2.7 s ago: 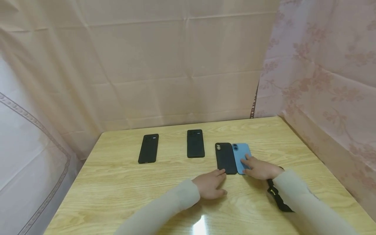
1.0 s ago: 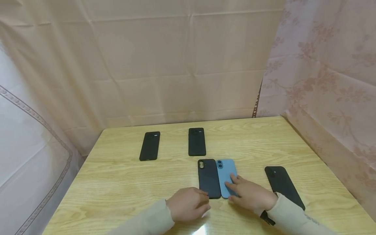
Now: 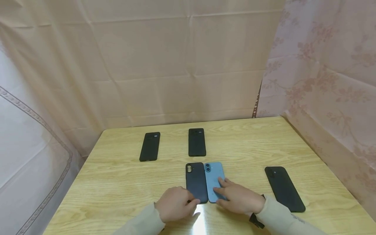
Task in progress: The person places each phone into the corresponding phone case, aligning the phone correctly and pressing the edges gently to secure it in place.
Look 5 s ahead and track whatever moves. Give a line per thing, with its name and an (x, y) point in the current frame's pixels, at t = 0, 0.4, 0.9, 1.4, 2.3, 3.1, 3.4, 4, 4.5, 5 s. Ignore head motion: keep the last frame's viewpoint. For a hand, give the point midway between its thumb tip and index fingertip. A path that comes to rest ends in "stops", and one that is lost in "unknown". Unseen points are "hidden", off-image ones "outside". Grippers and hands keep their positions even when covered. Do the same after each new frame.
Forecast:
left hand: (197, 206) (196, 186) (183, 173) (185, 176) (185, 174) (188, 175) stops
right hand: (215, 196) (216, 182) (226, 166) (225, 168) (226, 168) (225, 167) (225, 167) (225, 167) (221, 170) (220, 170)

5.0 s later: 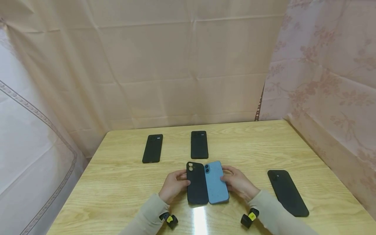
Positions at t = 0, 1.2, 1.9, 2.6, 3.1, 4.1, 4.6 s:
black phone case: (197, 183) (191, 171) (188, 158) (194, 153) (198, 152) (203, 154) (203, 154)
light blue phone: (217, 182) (215, 170) (213, 155) (211, 152) (213, 152) (204, 154) (203, 154)
left hand: (190, 177) (183, 164) (179, 153) (185, 148) (188, 147) (193, 149) (193, 150)
right hand: (222, 173) (222, 162) (220, 149) (214, 145) (213, 145) (206, 149) (206, 148)

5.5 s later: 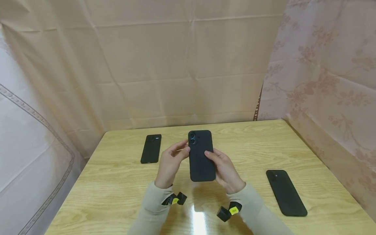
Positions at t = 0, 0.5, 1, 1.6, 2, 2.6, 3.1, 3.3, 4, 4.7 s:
black phone case: (201, 155) (200, 157) (200, 157) (200, 157) (200, 157) (202, 155) (206, 152) (208, 150) stops
light blue phone: (201, 155) (200, 157) (200, 157) (200, 157) (200, 157) (202, 155) (206, 152) (208, 150) stops
left hand: (190, 144) (190, 134) (191, 134) (190, 135) (191, 135) (191, 138) (196, 153) (198, 159) (203, 168) (202, 168)
right hand: (204, 149) (202, 151) (202, 151) (202, 150) (202, 150) (205, 148) (209, 145) (211, 143) stops

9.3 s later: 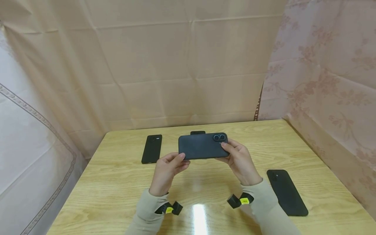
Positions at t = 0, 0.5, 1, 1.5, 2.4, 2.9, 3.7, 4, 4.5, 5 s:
black phone case: (204, 146) (203, 147) (203, 147) (199, 150) (194, 148) (192, 147) (194, 147) (194, 146) (195, 144) (197, 144)
light blue phone: (204, 146) (203, 147) (203, 147) (199, 150) (194, 148) (192, 147) (194, 147) (194, 146) (195, 144) (197, 144)
left hand: (186, 155) (186, 157) (185, 157) (180, 151) (176, 150) (174, 149) (175, 150) (175, 150) (176, 149) (180, 151)
right hand: (219, 140) (219, 141) (218, 141) (215, 144) (212, 148) (210, 150) (211, 150) (212, 148) (205, 149) (207, 148)

